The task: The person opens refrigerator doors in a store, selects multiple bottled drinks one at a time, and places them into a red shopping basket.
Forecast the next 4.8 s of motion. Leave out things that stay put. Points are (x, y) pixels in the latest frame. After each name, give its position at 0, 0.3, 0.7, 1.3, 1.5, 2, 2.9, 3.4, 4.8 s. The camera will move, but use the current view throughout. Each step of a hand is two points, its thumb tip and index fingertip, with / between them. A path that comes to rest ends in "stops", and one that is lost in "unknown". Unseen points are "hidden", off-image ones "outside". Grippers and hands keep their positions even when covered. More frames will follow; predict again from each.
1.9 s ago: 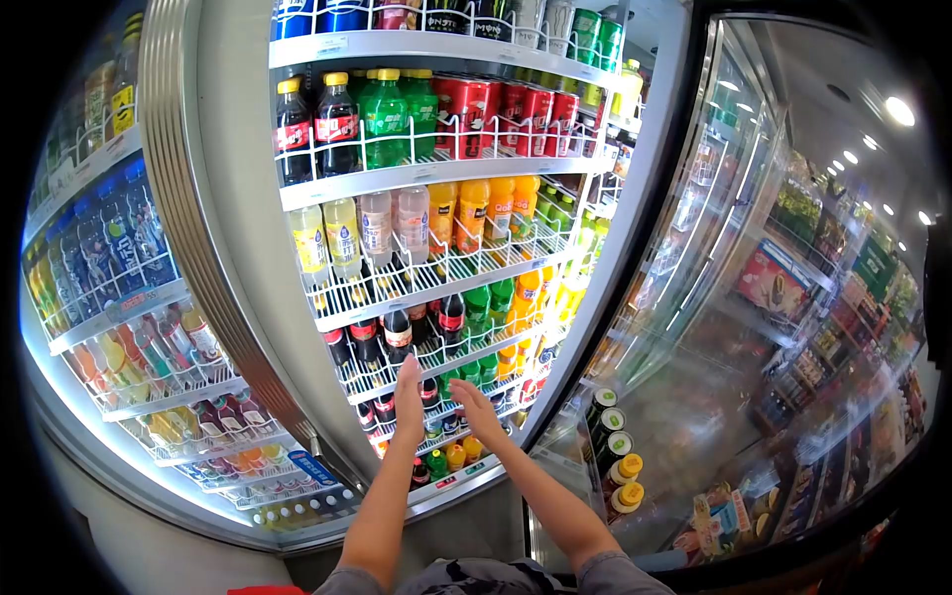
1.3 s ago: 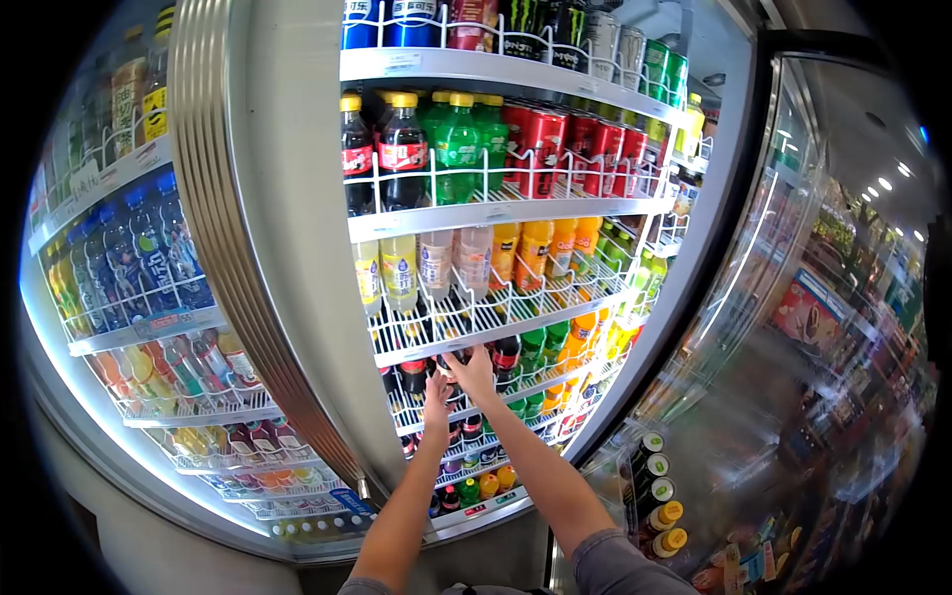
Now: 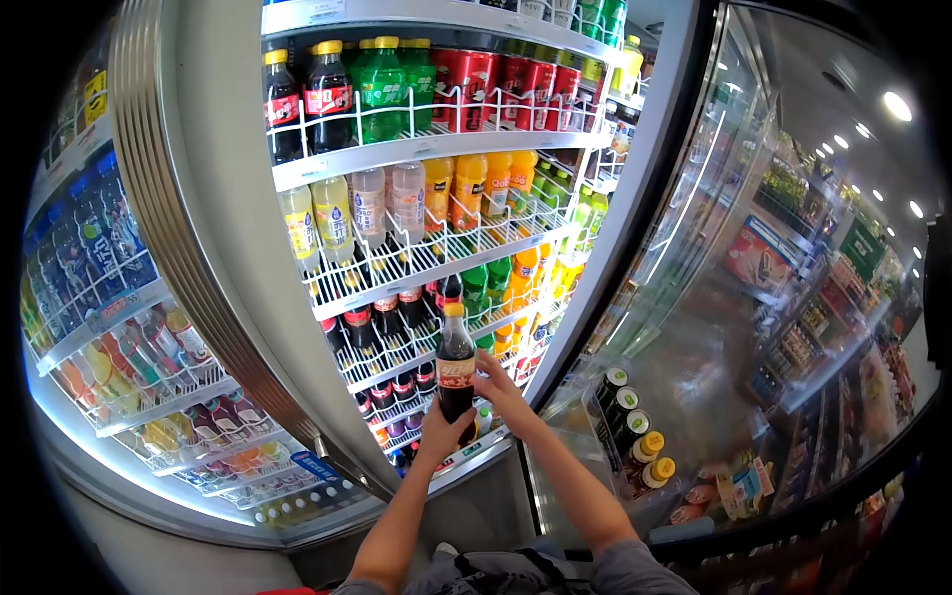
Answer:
cola bottle with tan label: (455, 372) (489, 387) (538, 433) (452, 534) (416, 568) outside outside outside outside
left hand: (475, 413)/(453, 395) (493, 427)/(488, 402) (521, 459)/(528, 447) (453, 558)/(458, 538) (427, 592)/(419, 565) outside outside outside outside
right hand: (474, 379)/(479, 352) (496, 422)/(491, 398) (537, 470)/(530, 443) (471, 566)/(456, 533) (441, 593)/(419, 563) outside outside outside outside

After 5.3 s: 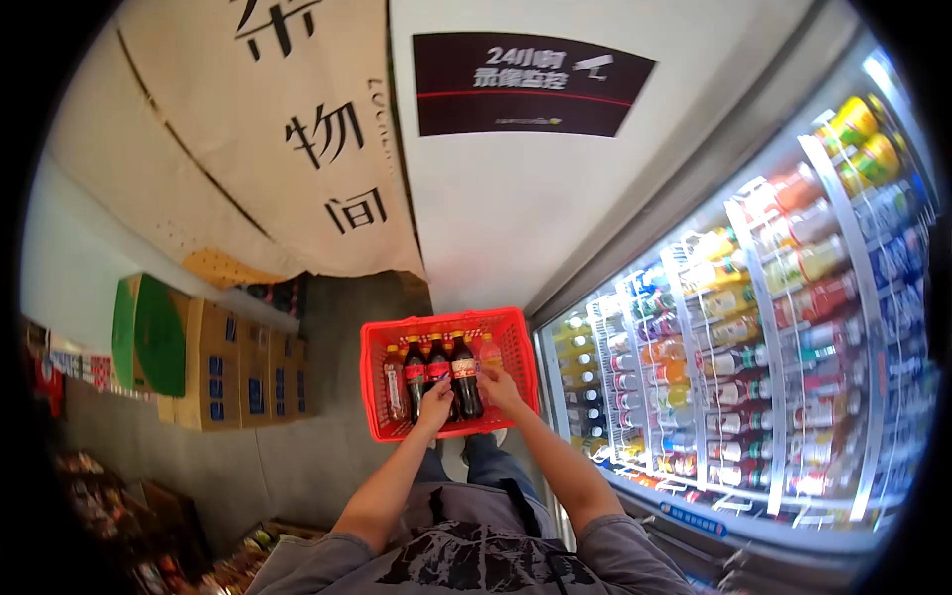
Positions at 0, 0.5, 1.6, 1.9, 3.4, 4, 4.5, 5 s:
left hand: (452, 391)/(450, 377) (507, 404)/(515, 379) (704, 578)/(719, 567) (714, 574)/(725, 565) outside outside outside outside
right hand: (479, 377)/(483, 369) (556, 413)/(563, 396) (715, 589)/(710, 574) (716, 588)/(701, 578) outside outside unknown

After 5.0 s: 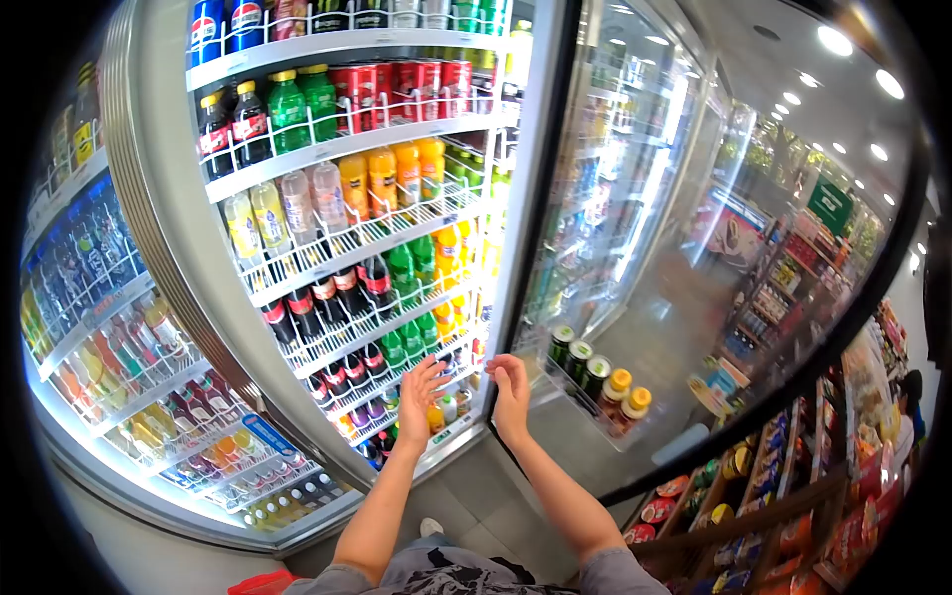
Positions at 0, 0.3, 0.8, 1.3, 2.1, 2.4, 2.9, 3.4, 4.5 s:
cola bottle with red label: (376, 283) (376, 283) (376, 283) (375, 281) (409, 315) (423, 327) (473, 391) (460, 470) (282, 497)
left hand: (405, 372)/(434, 359) (352, 318)/(371, 314) (348, 275)/(361, 279) (351, 266)/(364, 269) (409, 331)/(398, 303) (415, 336)/(417, 324) (471, 420)/(465, 382) (474, 504)/(444, 458) (295, 529)/(276, 496)
right hand: (499, 369)/(496, 362) (442, 331)/(435, 329) (406, 284)/(401, 281) (382, 279)/(390, 267) (413, 310)/(428, 300) (419, 354)/(432, 334) (474, 434)/(484, 392) (468, 517)/(466, 467) (308, 533)/(294, 486)

